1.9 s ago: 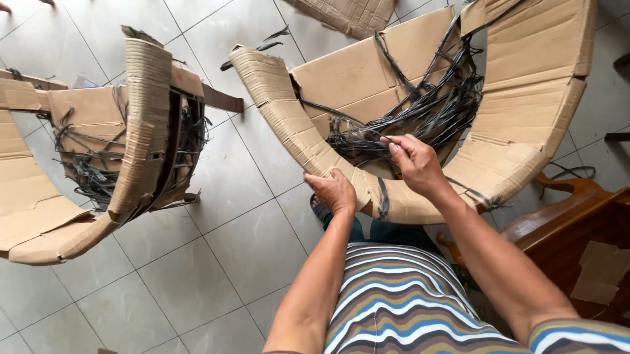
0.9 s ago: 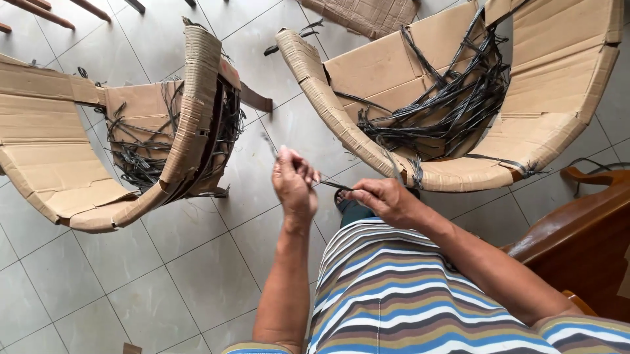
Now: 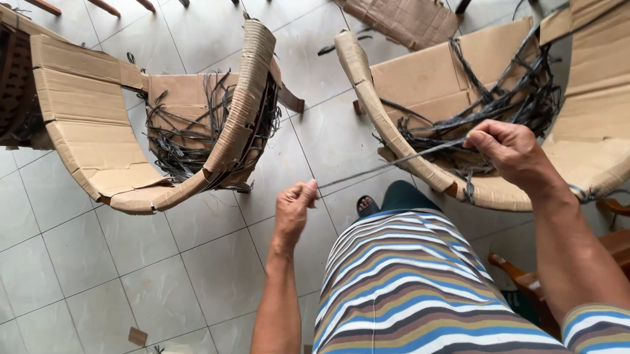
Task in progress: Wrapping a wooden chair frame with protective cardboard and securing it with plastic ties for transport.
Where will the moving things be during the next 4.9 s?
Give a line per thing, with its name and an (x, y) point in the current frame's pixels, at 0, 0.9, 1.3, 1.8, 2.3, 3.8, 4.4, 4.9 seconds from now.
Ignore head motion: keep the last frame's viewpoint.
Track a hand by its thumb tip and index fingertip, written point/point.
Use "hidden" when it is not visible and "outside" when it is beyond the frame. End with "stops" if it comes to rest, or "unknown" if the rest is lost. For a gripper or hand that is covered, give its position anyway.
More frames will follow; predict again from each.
black plastic tie: (392, 163) hidden hidden (398, 83) (390, 96) (345, 58) (355, 53) (357, 49)
left hand: (314, 183)/(316, 201) (320, 105)/(322, 119) (294, 124)/(299, 128) (337, 124)/(336, 127) (340, 129)/(338, 129) (290, 85)/(284, 88) (356, 51)/(355, 59) (356, 61)/(356, 63)
right hand: (472, 135)/(467, 149) (522, 57)/(516, 62) (536, 63)/(539, 62) (384, 103)/(381, 104) (377, 105)/(369, 109) (407, 20)/(398, 33) (360, 49)/(357, 62) (363, 33)/(364, 26)

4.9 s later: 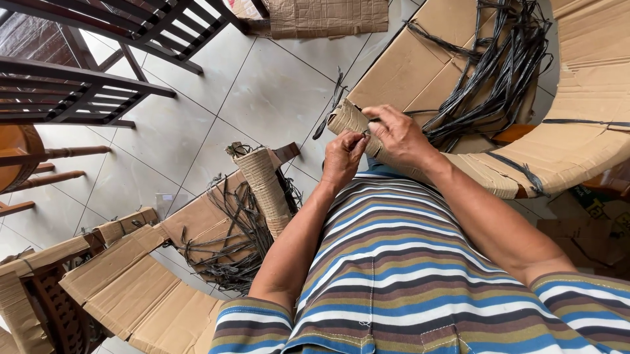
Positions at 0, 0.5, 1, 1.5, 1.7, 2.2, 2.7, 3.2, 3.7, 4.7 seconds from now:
black plastic tie: (366, 134) (357, 133) (353, 144) (364, 142) (364, 140) (367, 131) (371, 126) (363, 127) (356, 125) (358, 132)
left hand: (367, 138)/(367, 138) (353, 130)/(355, 133) (345, 136)/(347, 133) (361, 144)/(357, 148) (365, 144)/(366, 149) (348, 153)/(346, 160) (372, 133)/(369, 128) (366, 133)/(366, 132) (354, 133)/(347, 120) (360, 139)/(353, 122)
right hand: (371, 125)/(364, 116) (361, 141)/(354, 128) (355, 144)/(363, 147) (371, 142)/(373, 148) (368, 139)/(368, 143) (379, 121)/(372, 118) (376, 121)/(372, 114) (370, 129)/(363, 129) (363, 133)/(362, 130) (364, 134)/(363, 137)

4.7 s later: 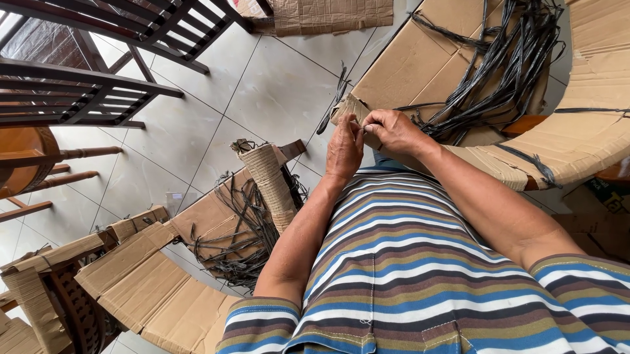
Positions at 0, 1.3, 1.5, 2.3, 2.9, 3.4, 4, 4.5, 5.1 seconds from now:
twisted black plastic tie: (450, 35) (450, 35) (450, 35) (450, 35) (450, 35) (458, 42) (469, 49) (438, 73) (440, 73)
left hand: (362, 133)/(355, 116) (364, 136)/(358, 139) (357, 141)/(355, 143) (411, 118)/(402, 128) (404, 116)/(402, 125) (404, 109)/(403, 119) stops
right hand: (365, 128)/(365, 130) (373, 121)/(373, 123) (378, 117)/(380, 122) (429, 138)/(421, 138) (453, 122)/(449, 119) (443, 104)/(440, 96) (460, 57)/(462, 50) (453, 77)/(452, 65) (475, 100)/(475, 95)

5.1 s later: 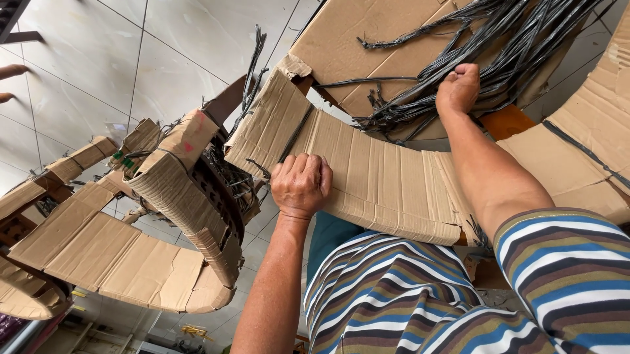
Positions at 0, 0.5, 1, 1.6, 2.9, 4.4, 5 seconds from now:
black plastic tie: (455, 65) (442, 72) (450, 90) (356, 220) (516, 306) (460, 176) (388, 121)
left hand: (318, 157)/(315, 171) (322, 159)/(318, 171) (324, 160)/(320, 170) (352, 222)/(346, 216) (379, 274)/(378, 261) (334, 212)/(343, 210) (357, 168)/(358, 165)
right hand: (455, 76)/(457, 70) (431, 73)/(434, 80) (432, 103)/(424, 96) (372, 237)/(370, 237) outside (528, 112)/(515, 107) (398, 128)/(391, 127)

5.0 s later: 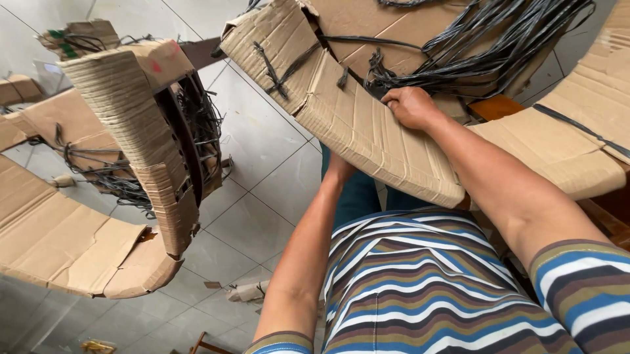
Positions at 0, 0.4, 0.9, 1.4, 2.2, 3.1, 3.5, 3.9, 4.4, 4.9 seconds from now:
black plastic tie: (379, 92) (375, 91) (376, 89) (378, 89) (408, 138) (405, 202) (408, 216) (430, 187) (385, 206) (360, 191)
left hand: (340, 139)/(340, 140) (339, 141)/(342, 141) (319, 168)/(323, 166) (329, 119)/(331, 117) (276, 167)/(262, 158) (388, 199)/(396, 194) (399, 217)/(409, 205) (311, 229)/(315, 214) (376, 194)/(385, 177) (359, 171)/(378, 175)
right hand: (389, 101)/(381, 100) (384, 105)/(372, 109) (382, 104)/(383, 112) (384, 97)/(385, 101) (452, 151)/(441, 162) (430, 230)/(428, 233) (422, 244)/(423, 245) (466, 208)/(462, 227) (394, 247)/(393, 250) (385, 216)/(371, 203)

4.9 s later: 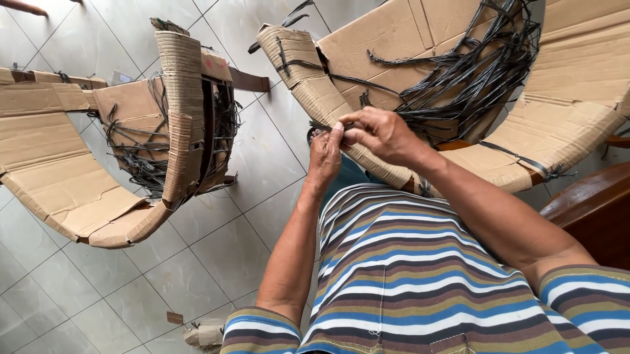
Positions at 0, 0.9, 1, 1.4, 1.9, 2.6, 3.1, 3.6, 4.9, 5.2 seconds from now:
black plastic tie: (337, 128) (337, 127) (337, 129) (331, 132) (332, 132) (335, 136) (343, 133) (347, 134) stops
left hand: (339, 123)/(353, 135) (338, 121)/(344, 130) (336, 121)/(342, 131) (315, 112)/(328, 124) (313, 114)/(328, 126) (216, 139)/(226, 135) (181, 267)/(193, 255) (269, 192)/(270, 203) (347, 134)/(344, 133) (358, 141)/(348, 138)
right hand: (348, 131)/(340, 122) (347, 137)/(339, 111) (344, 138)/(340, 118) (335, 140)/(337, 133) (337, 141)/(334, 137) (348, 133)/(345, 136) (355, 130)/(353, 132) (356, 134)/(355, 133) (356, 135)/(352, 138) (352, 135)/(351, 138)

